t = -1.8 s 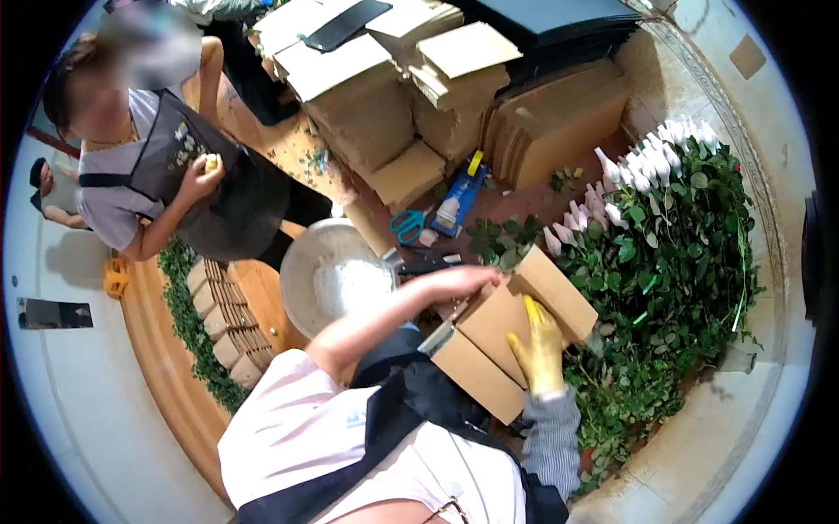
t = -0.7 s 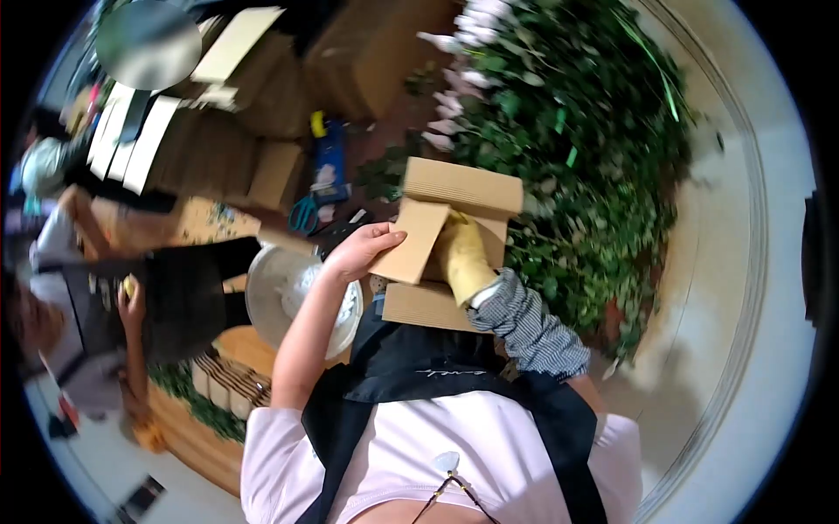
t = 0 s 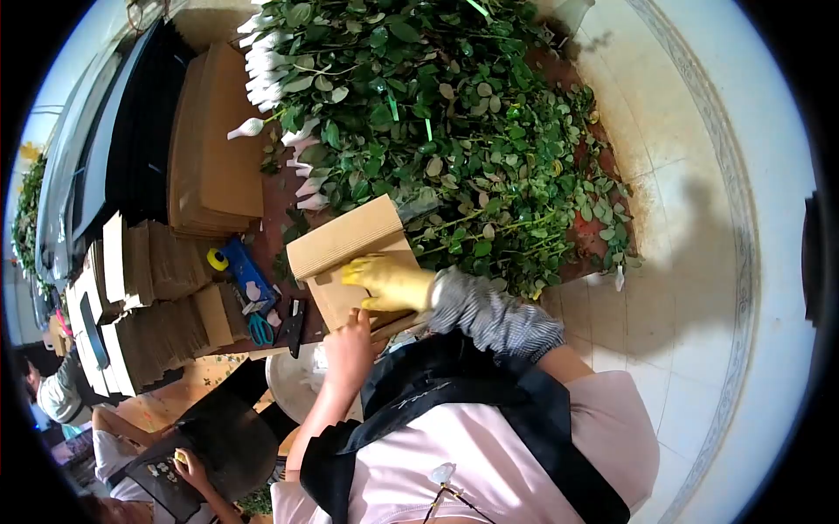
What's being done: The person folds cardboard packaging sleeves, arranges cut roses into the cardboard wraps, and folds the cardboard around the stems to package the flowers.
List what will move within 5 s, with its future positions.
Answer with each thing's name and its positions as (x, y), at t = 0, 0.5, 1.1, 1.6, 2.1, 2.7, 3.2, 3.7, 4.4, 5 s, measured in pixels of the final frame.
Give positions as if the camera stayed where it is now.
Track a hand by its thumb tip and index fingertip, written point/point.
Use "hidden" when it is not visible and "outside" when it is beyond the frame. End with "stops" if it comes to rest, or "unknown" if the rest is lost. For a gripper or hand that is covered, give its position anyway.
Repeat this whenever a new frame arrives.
white-capped leafy rose: hidden hidden hidden hidden hidden hidden (392, 127) (435, 174) (439, 291) (441, 304)
white-capped leafy rose: hidden hidden hidden hidden hidden hidden hidden hidden (420, 164) (430, 271)
left hand: (382, 342)/(361, 323) (383, 343)/(364, 320) (382, 343)/(367, 315) (380, 341)/(368, 318) (381, 340)/(364, 320) (381, 341)/(367, 319) (381, 340)/(367, 318) (353, 324)/(352, 317) (365, 336)/(360, 323) (366, 332)/(362, 326)
right hand: (366, 299)/(349, 281) (446, 243)/(443, 226) (415, 158)/(408, 146) (428, 167)/(417, 151) (436, 87)/(417, 62) (399, 188)/(390, 166) (406, 129)/(403, 117) (471, 204)/(452, 191) (429, 156)/(424, 144) (455, 254)/(452, 257)

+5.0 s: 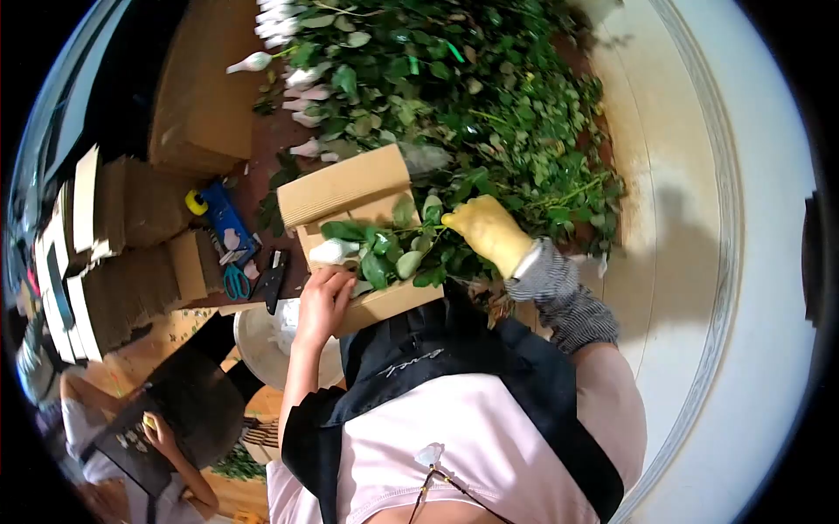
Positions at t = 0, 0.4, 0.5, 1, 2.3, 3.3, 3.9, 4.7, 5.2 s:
white-capped leafy rose: (430, 231) (429, 253) (430, 247) (432, 242) (434, 253) hidden hidden hidden hidden
white-capped leafy rose: (400, 131) (400, 131) (400, 131) (453, 143) (427, 239) (417, 214) (421, 221) stops
pale pink-capped leafy rose: hidden hidden hidden hidden (695, 172) (430, 251) (436, 248) (447, 122) (447, 122)
left hand: (357, 289)/(353, 283) (350, 277)/(345, 254) (351, 278)/(348, 257) (351, 277)/(351, 256) (343, 279)/(344, 261) (334, 275)/(339, 253) (344, 290)/(340, 258) (346, 283)/(335, 244) (348, 284)/(336, 246)
right hand: (460, 216)/(455, 219) (457, 234)/(447, 215) (452, 194)/(447, 167) (480, 158)/(463, 144) (732, 181)/(731, 161) (457, 248)/(451, 250) (458, 232)/(449, 208) (458, 186)/(462, 176) (430, 101)/(434, 90)

